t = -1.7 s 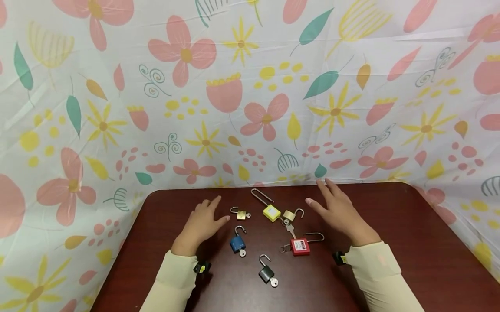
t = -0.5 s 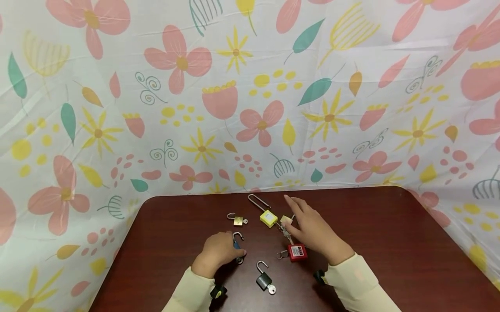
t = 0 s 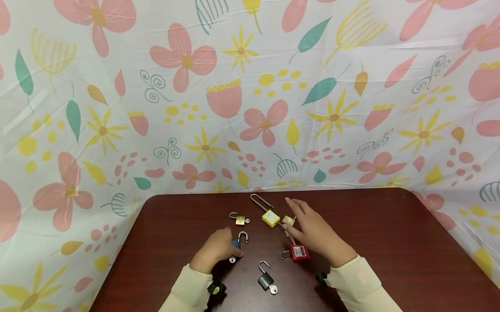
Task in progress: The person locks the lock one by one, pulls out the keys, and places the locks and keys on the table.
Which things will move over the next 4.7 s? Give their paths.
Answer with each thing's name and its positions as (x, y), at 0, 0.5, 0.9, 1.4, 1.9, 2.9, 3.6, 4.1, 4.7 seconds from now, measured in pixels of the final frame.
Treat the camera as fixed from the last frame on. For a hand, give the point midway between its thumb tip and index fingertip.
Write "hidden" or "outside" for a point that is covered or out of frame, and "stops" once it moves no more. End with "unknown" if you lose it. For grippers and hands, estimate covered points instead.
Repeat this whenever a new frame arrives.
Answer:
blue padlock: (237, 244) (240, 238) (247, 233) (258, 237) (263, 238) (270, 234) stops
small silver key: (232, 259) hidden hidden hidden (259, 253) hidden (266, 249) stops
left hand: (246, 246) (249, 242) (259, 236) (270, 241) (276, 242) (280, 232) stops
right hand: (293, 213) (286, 220) (279, 227) (277, 227) (280, 227) (282, 218) stops

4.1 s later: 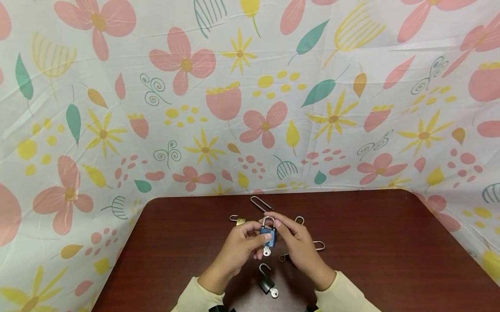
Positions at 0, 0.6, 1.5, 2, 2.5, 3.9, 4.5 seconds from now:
blue padlock: (268, 235) (268, 236) (258, 221) (258, 223) (256, 221) (233, 209) (217, 211)
small silver key: (266, 251) (268, 252) (264, 231) (265, 232) (265, 232) (286, 213) (316, 209)
left hand: (278, 235) (279, 235) (265, 219) (265, 220) (263, 219) (241, 206) (224, 208)
right hand: (280, 219) (278, 220) (272, 235) (273, 237) (274, 238) (296, 220) (326, 216)

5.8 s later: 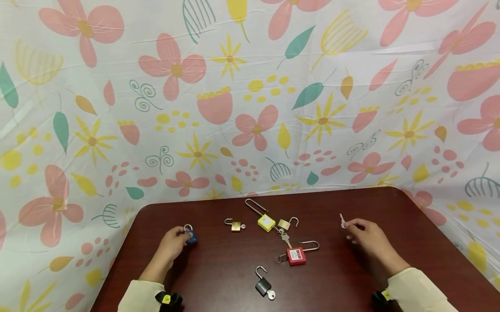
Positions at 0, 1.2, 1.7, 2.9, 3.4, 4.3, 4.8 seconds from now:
small silver key: (343, 222) (352, 232) stops
left hand: (199, 232) (192, 236) (189, 235) (234, 243) (253, 253) (267, 266) (264, 268)
right hand: (353, 225) (363, 234) (363, 234) (364, 232) (365, 229) (359, 226) (343, 224)

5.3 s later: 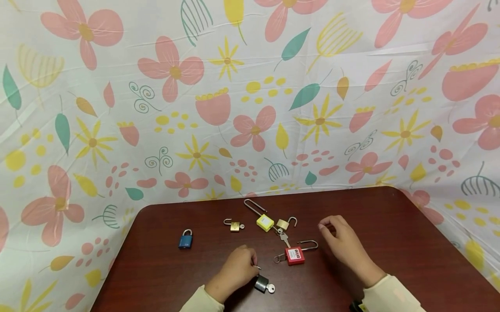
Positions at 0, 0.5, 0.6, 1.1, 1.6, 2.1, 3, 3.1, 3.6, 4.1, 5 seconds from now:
black padlock: (261, 283) (262, 284) (263, 283) (265, 275) (264, 254) (262, 236) (264, 235) (265, 235) (265, 234) (269, 231) (269, 228)
small silver key: (270, 288) (271, 289) (272, 287) (275, 279) (275, 258) (273, 236) (274, 237) (274, 237) (274, 236) (276, 234) (281, 229)
left hand: (263, 269) (264, 266) (264, 266) (267, 260) (268, 244) (264, 224) (264, 219) (264, 220) (264, 218) (264, 218) (267, 223)
right hand: (328, 226) (317, 229) (315, 230) (303, 235) (286, 240) (274, 230) (270, 236) (271, 235) (271, 234) (272, 232) (279, 229)

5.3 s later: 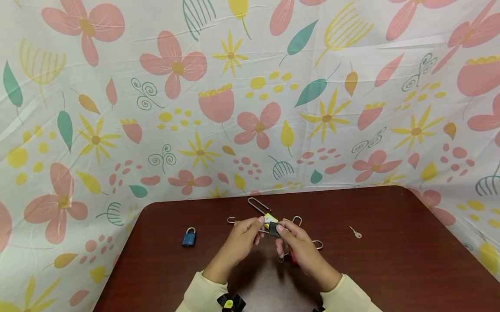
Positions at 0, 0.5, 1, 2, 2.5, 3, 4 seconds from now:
right hand: (284, 230) (282, 233) (281, 234) stops

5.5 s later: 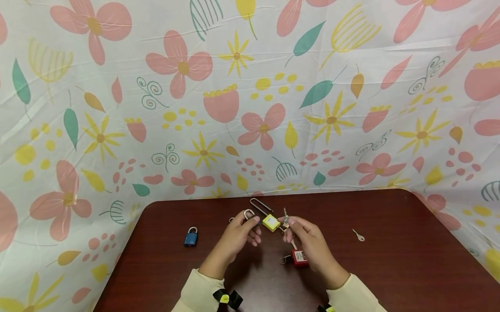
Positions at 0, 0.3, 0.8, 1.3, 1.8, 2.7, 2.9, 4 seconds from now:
black padlock: (252, 221) (242, 217) (220, 214) (207, 222) (202, 239) (198, 260) (197, 261) (195, 262)
small silver key: (286, 218) (297, 210) (320, 200) (329, 207) (331, 218) (333, 233) (334, 235) hidden
left hand: (266, 219) (254, 215) (232, 212) (218, 219) (212, 239) (208, 261) (207, 262) (204, 264)
right hand: (293, 221) (304, 215) (327, 203) (338, 210) (341, 220) (345, 236) (347, 238) (330, 233)

